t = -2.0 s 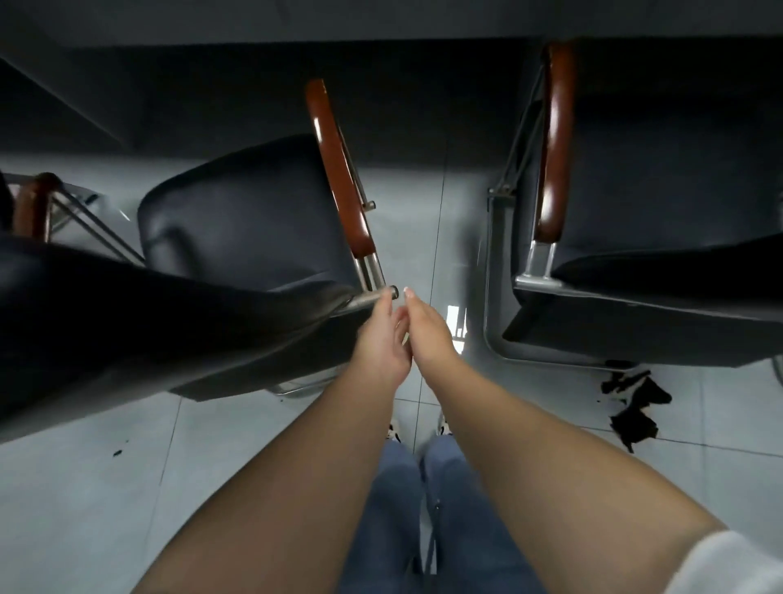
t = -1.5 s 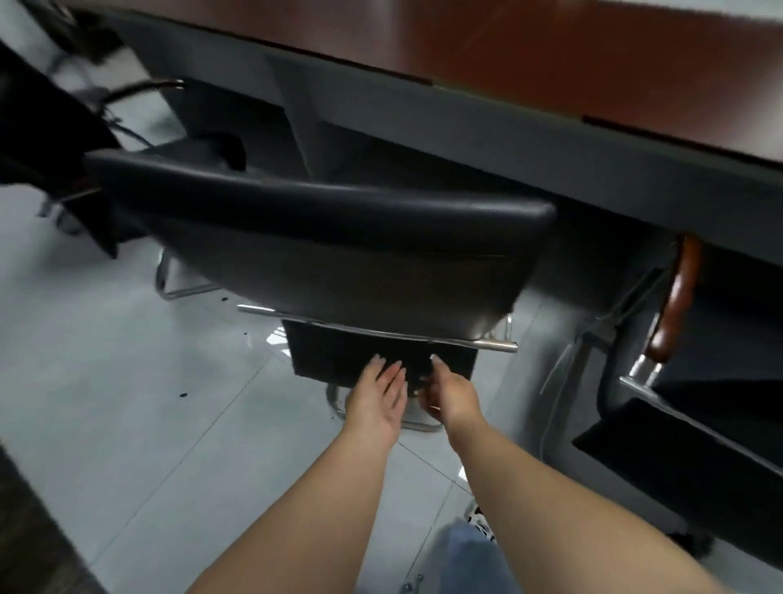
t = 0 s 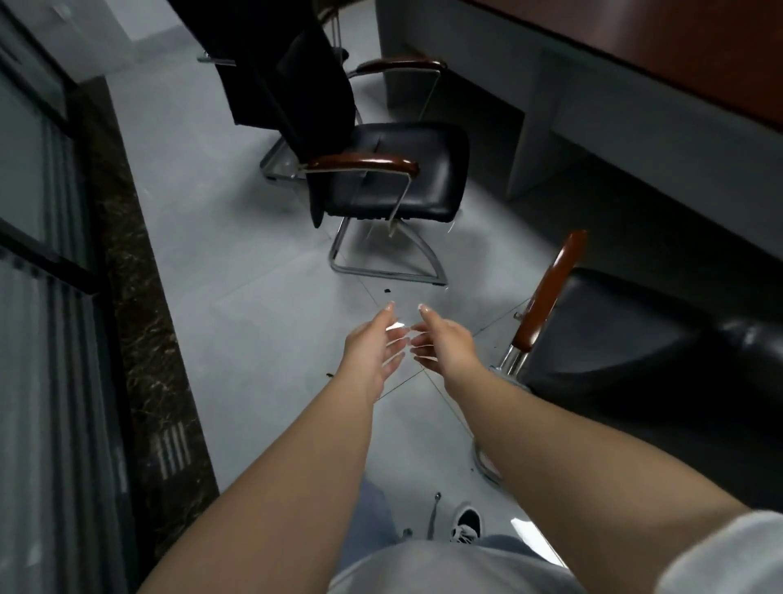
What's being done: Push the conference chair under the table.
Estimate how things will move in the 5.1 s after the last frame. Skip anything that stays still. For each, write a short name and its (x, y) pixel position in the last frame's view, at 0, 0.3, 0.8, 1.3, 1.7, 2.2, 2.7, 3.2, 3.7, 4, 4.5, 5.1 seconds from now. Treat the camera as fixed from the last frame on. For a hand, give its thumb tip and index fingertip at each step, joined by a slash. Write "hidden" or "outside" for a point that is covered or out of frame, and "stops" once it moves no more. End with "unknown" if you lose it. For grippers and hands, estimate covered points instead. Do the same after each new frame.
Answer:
black chair with wooden armrests: (661, 380) (661, 380) (661, 380) (661, 380) (650, 368) (673, 369) (713, 354) (720, 346) (691, 356) stops
left hand: (393, 302)/(403, 318) (439, 237)/(440, 254) (507, 193)/(506, 212) (572, 211)/(556, 231) (583, 237)/(573, 254) (630, 229)/(613, 245) (704, 208)/(683, 217) (704, 189)/(687, 192) (640, 161)/(636, 179) (622, 146)/(620, 155) (629, 84)/(625, 96) (664, 128)/(654, 138)
right hand: (421, 306)/(412, 329) (469, 243)/(455, 262) (534, 202)/(519, 213) (596, 213)/(588, 233) (577, 238)/(559, 262) (627, 223)/(609, 248) (696, 204)/(669, 226) (712, 195)/(695, 205) (652, 171)/(637, 180) (649, 159)/(634, 167) (636, 109)/(624, 123) (683, 164)/(664, 167)

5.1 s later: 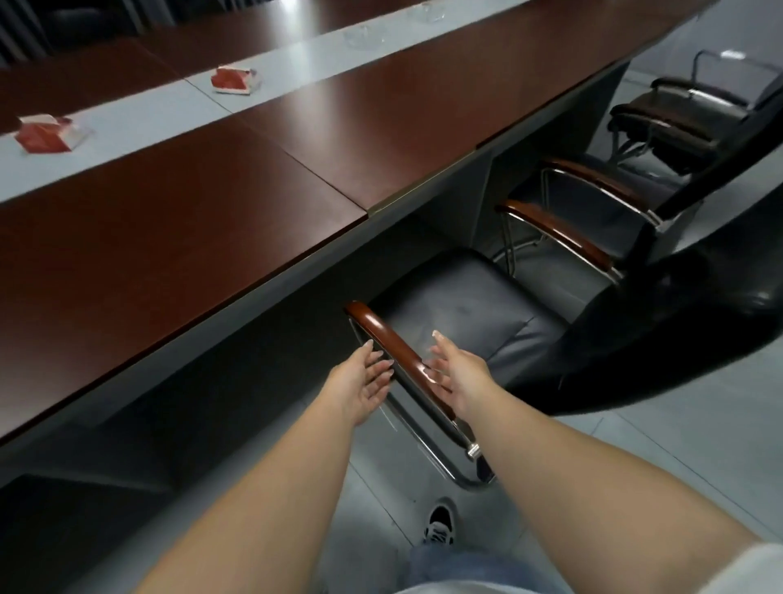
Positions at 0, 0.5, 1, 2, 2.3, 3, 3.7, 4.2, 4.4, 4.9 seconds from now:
black chair with wooden armrests: (538, 337) (538, 337) (501, 347) (499, 380) (549, 358) stops
left hand: (376, 343)/(389, 354) (385, 315)/(378, 339) (385, 324)/(385, 342) (362, 360)/(358, 386) (396, 330)/(391, 344) outside outside outside outside outside
right hand: (430, 333)/(424, 349) (430, 323)/(416, 349) (416, 357)/(403, 376) (396, 393)/(391, 408) (416, 356)/(411, 362) outside outside outside outside outside

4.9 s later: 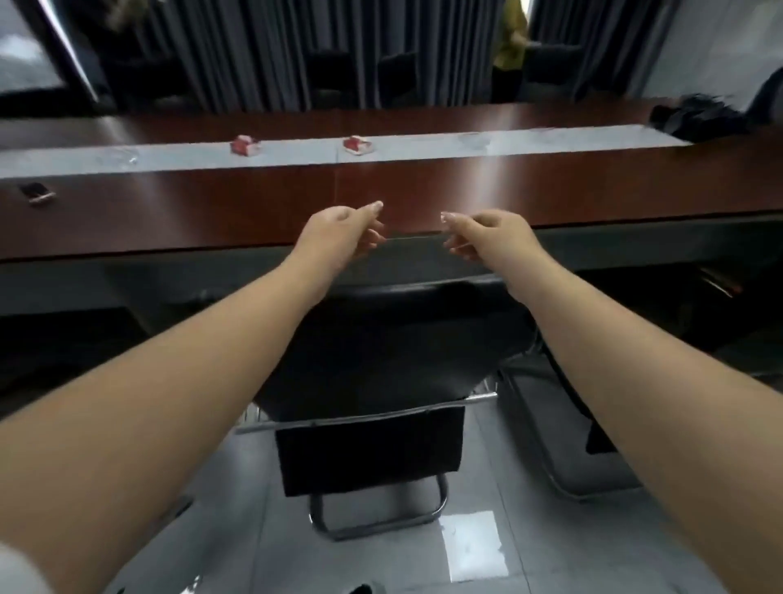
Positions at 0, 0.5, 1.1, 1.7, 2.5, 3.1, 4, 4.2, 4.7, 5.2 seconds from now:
black chair with wooden armrests: (379, 367) (377, 384) (378, 368) (371, 376) (360, 381) (370, 378) (256, 409) stops
left hand: (378, 200)/(385, 227) (356, 291)/(322, 272) (377, 283)/(341, 263) (357, 294)/(328, 283) (333, 293)/(306, 282) (347, 288)/(313, 271) (207, 393)/(214, 388) (71, 483)/(87, 479) outside outside
right hand: (437, 211)/(439, 232) (436, 299)/(446, 276) (441, 276)/(456, 257) (429, 293)/(453, 268) (406, 299)/(435, 277) (417, 287)/(440, 271) (267, 416)/(281, 368) (138, 492)/(150, 458) outside outside

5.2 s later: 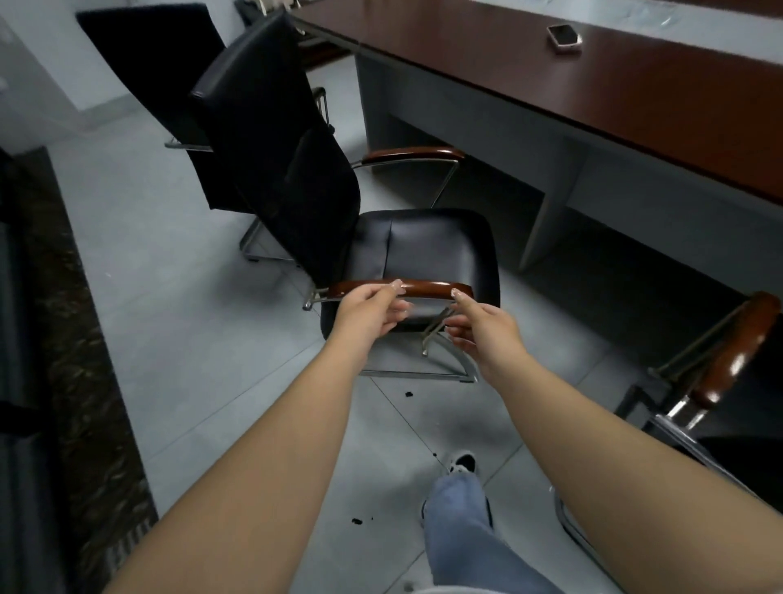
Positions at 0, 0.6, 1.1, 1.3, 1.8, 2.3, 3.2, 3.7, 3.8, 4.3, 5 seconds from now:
black chair with wooden armrests: (349, 239) (349, 239) (367, 248) (370, 249) (374, 245) (415, 251) (450, 262) (440, 240) stops
left hand: (397, 280)/(405, 289) (419, 255)/(420, 262) (428, 288)/(412, 298) (427, 288)/(409, 296) (447, 277)/(428, 295) (535, 262)/(515, 289) (589, 251)/(567, 279) (567, 244)/(574, 246) (558, 251)/(567, 254) (363, 333)/(375, 332) (190, 268)/(200, 266)
right hand: (453, 291)/(447, 306) (437, 277)/(428, 298) (436, 282)/(416, 293) (437, 283)/(419, 294) (457, 275)/(441, 291) (537, 256)/(524, 280) (596, 254)/(587, 269) (597, 256)/(587, 265) (586, 263)/(578, 271) (424, 342)/(417, 356) (253, 260)/(249, 273)

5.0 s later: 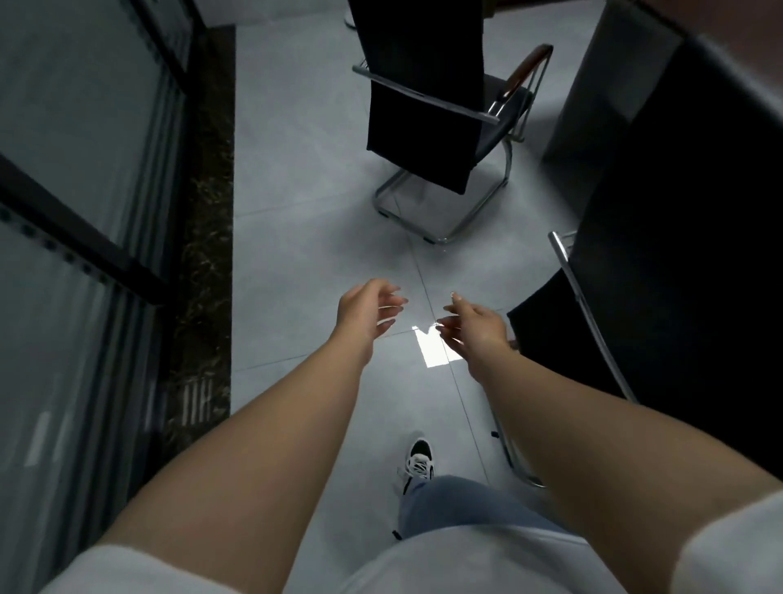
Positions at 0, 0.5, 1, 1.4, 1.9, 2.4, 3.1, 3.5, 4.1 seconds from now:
black chair with wooden armrests: (673, 294) (673, 294) (673, 294) (673, 294) (673, 294) (673, 294) (661, 331) (656, 330) (637, 345)
left hand: (386, 284)/(400, 288) (392, 117)/(400, 123) (467, 15)/(465, 22) (563, 29)/(556, 38) (696, 57)/(681, 68) (724, 154)/(706, 159) (720, 208)/(693, 219) (704, 201)/(677, 211) (765, 165)/(756, 162)
right hand: (453, 293)/(444, 310) (443, 123)/(443, 136) (494, 38)/(485, 51) (589, 38)/(575, 51) (710, 98)/(692, 104) (735, 197)/(717, 196) (694, 207)/(648, 231) (680, 202)/(636, 224) outside

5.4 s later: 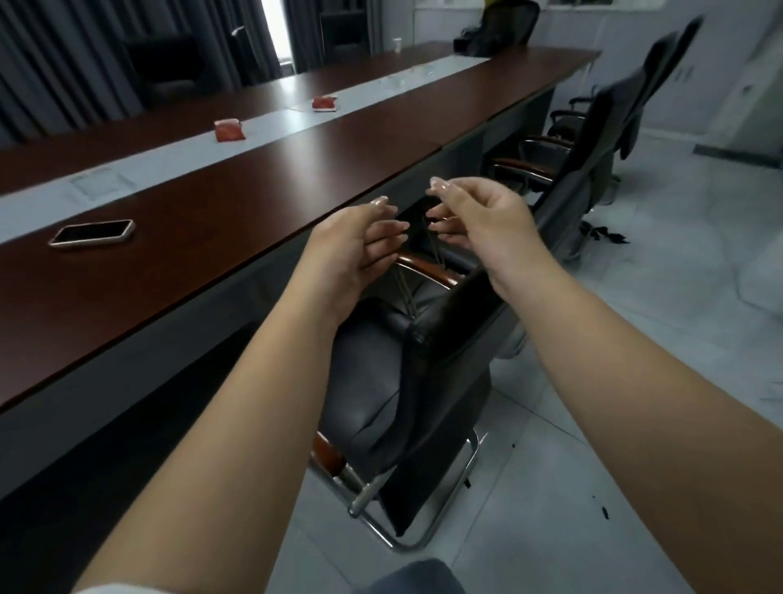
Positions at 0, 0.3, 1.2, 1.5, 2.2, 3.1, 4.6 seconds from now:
black chair with wooden armrests: (416, 392) (416, 392) (416, 392) (416, 392) (390, 341) (355, 334) (386, 345)
left hand: (389, 198)/(401, 206) (448, 115)/(461, 134) (534, 195)/(530, 217) (533, 242)/(492, 238) (450, 224)/(411, 216) (388, 223)/(329, 240) (429, 240)/(386, 258)
right hand: (430, 178)/(426, 190) (495, 155)/(500, 161) (553, 187)/(534, 190) (549, 233)/(511, 196) (478, 206)/(457, 182) (415, 208)/(400, 184) (468, 219)/(447, 196)

